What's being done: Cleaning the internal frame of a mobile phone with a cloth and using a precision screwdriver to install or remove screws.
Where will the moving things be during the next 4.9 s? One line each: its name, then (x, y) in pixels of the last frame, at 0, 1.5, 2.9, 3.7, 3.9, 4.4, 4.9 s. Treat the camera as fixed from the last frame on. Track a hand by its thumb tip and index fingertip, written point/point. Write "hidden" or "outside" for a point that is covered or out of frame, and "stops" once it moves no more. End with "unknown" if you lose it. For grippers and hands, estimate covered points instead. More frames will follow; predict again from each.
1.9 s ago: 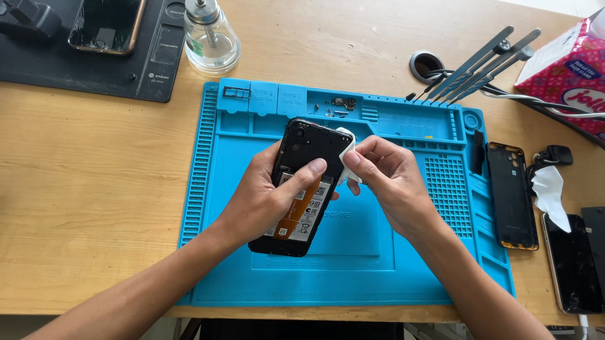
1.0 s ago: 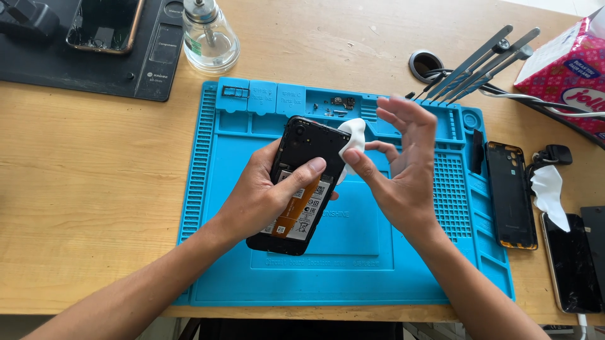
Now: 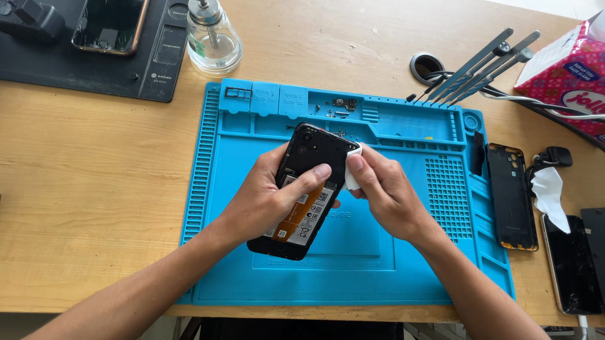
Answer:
opened black phone with exposed battery: (303, 192) (296, 190) (298, 192) (294, 188) (297, 187) (292, 161) (306, 146)
small white cleaning cloth: (353, 168) (336, 199) (339, 190) (310, 247) (311, 251) (321, 214) (360, 151)
left hand: (325, 171)/(334, 156) (320, 168)/(322, 161) (321, 169)/(322, 163) (323, 163)/(321, 160) (324, 162)/(322, 159) (292, 131)/(305, 130) (292, 136)/(294, 113)
right hand: (353, 162)/(343, 181) (333, 189)/(339, 218) (338, 183)/(339, 212) (297, 245)/(328, 262) (299, 247)/(330, 266) (316, 214)/(307, 216) (356, 171)/(343, 157)

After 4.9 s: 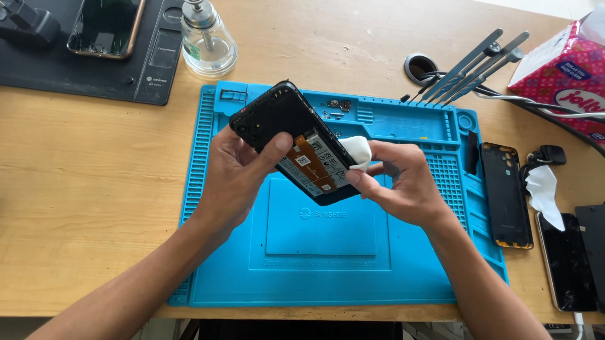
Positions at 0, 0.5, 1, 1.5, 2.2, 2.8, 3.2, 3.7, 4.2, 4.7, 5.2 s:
opened black phone with exposed battery: (301, 146) (337, 172) (337, 177) (338, 177) (338, 180) (337, 179) (336, 180) (336, 179) (333, 179) stops
small white cleaning cloth: (355, 151) (381, 155) (373, 170) (376, 175) (421, 130) (421, 129) (415, 144) (415, 171) (396, 171) (371, 174) (367, 184)
left hand: (287, 137)/(289, 114) (316, 179)/(319, 154) (315, 188)/(313, 173) (317, 187)/(314, 174) (318, 185)/(312, 172) (319, 182)/(314, 174) (320, 183)/(315, 174) (319, 182)/(315, 173) (319, 183)/(314, 176) stops
right hand: (351, 172)/(338, 157) (380, 173)/(382, 168) (375, 189)/(368, 177) (373, 189)/(367, 174) (405, 137)/(416, 137) (421, 125)/(412, 125) (398, 157)/(396, 137) (387, 183)/(384, 176) (370, 178)/(373, 175) (347, 175)/(346, 170) (342, 188)/(340, 177)

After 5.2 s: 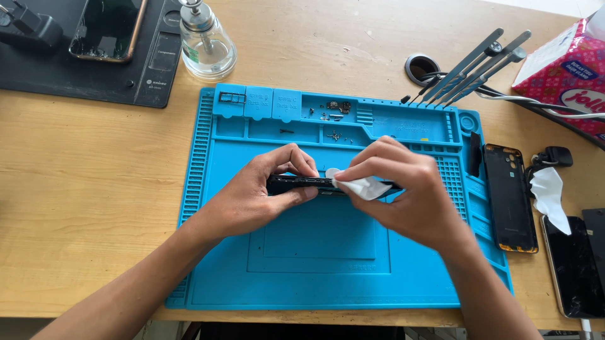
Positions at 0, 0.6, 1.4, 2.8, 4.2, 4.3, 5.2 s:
opened black phone with exposed battery: (327, 184) (322, 184) (338, 183) (356, 201) (372, 238) (372, 238) (279, 193)
small white cleaning cloth: (364, 188) (355, 189) (436, 167) (458, 187) (446, 230) (446, 232) (487, 110)
left hand: (317, 190)/(311, 182) (316, 191)/(312, 183) (316, 188)/(309, 179) (343, 211)/(349, 194) (364, 251)/(386, 225) (363, 248)/(385, 227) (300, 159)/(314, 157)
right hand: (339, 192)/(336, 180) (333, 193)/(330, 180) (418, 184)/(413, 176) (422, 195)/(429, 177) (403, 237)/(412, 238) (401, 237)/(411, 238) (472, 110)/(471, 97)

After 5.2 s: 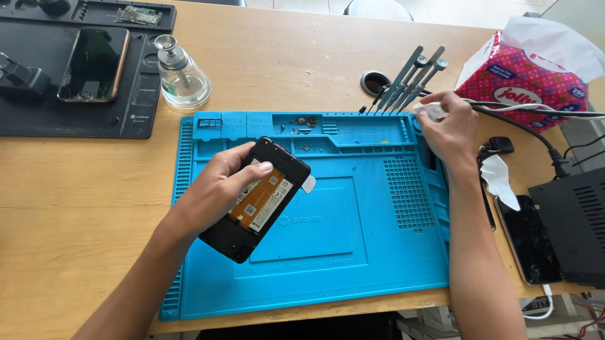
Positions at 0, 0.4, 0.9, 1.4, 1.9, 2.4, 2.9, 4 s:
opened black phone with exposed battery: (255, 200) (282, 231) (304, 232) (308, 240) (313, 233) (293, 235) stops
small white cleaning cloth: (431, 111) hidden hidden hidden hidden (394, 118) stops
precision screwdriver with dark cap: (403, 87) (403, 87) (403, 87) (403, 87) (417, 79) (359, 136) (357, 141) (349, 158)
left hand: (268, 166)/(283, 165) (309, 259)/(298, 186) (329, 263)/(327, 193) (333, 272)/(346, 213) (339, 257)/(342, 213) (274, 182)/(279, 173) (277, 178)/(282, 173) (301, 198)/(309, 176)
right hand: (419, 113)/(417, 102) (410, 106)/(417, 91) (394, 99)/(400, 99) (379, 107)/(383, 105) (389, 100)/(390, 98) (328, 156)/(327, 143) (328, 155)/(328, 146) (316, 176)/(317, 170)

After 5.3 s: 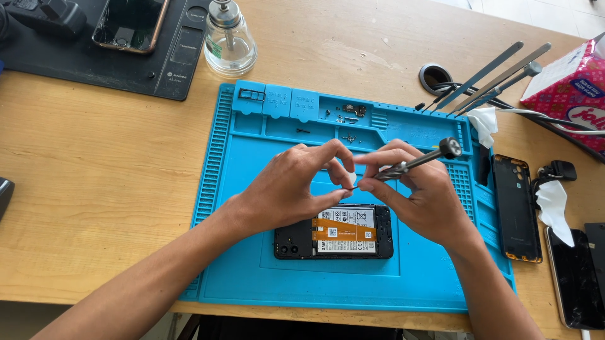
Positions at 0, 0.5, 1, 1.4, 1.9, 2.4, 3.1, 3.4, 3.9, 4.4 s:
precision screwdriver with dark cap: (410, 165) (412, 172) (425, 172) (420, 172) (420, 177) (422, 180) (425, 191) (427, 189) (427, 188) (428, 193)
left hand: (347, 194)/(358, 171) (370, 207)/(369, 182) (388, 212)/(391, 184) (387, 209)/(393, 186) (382, 207)/(391, 189) (388, 232)/(388, 197) (386, 237)/(380, 210) stops
right hand: (362, 185)/(359, 160) (378, 202)/(430, 144) (413, 200)/(434, 143) (407, 199)/(424, 148) (408, 199)/(426, 156) (404, 206)/(426, 166) (408, 205)/(402, 190) (406, 212)/(403, 177) (417, 206)/(400, 157) (405, 209)/(395, 171)

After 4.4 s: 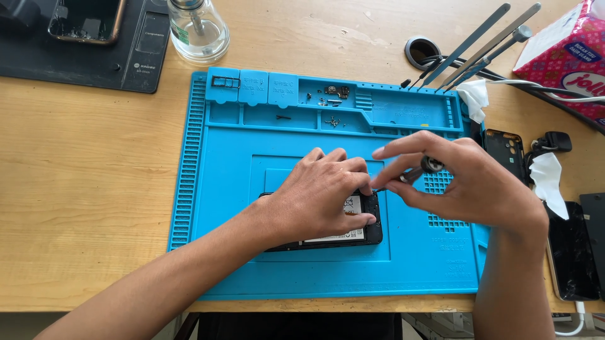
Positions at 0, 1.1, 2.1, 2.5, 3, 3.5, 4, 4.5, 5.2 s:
precision screwdriver with dark cap: (412, 175) (405, 164) (416, 168) (437, 132) (378, 136) (374, 129) (387, 125) (398, 183) (412, 174)
left hand: (376, 223)/(367, 195) (375, 214)/(370, 191) (373, 255)/(366, 196) (344, 256)/(353, 196) (336, 254)/(356, 196) (330, 145)/(325, 114) (333, 143)/(335, 133) (353, 159)/(353, 143) (341, 146)/(346, 142)
right hand: (389, 193)/(377, 154) (381, 186)/(376, 130) (393, 191)/(393, 158) (446, 76)/(434, 77) (353, 137)/(353, 123) (345, 129)/(350, 129) (360, 125)/(361, 123) (363, 142)/(356, 145) (396, 127)/(369, 133)

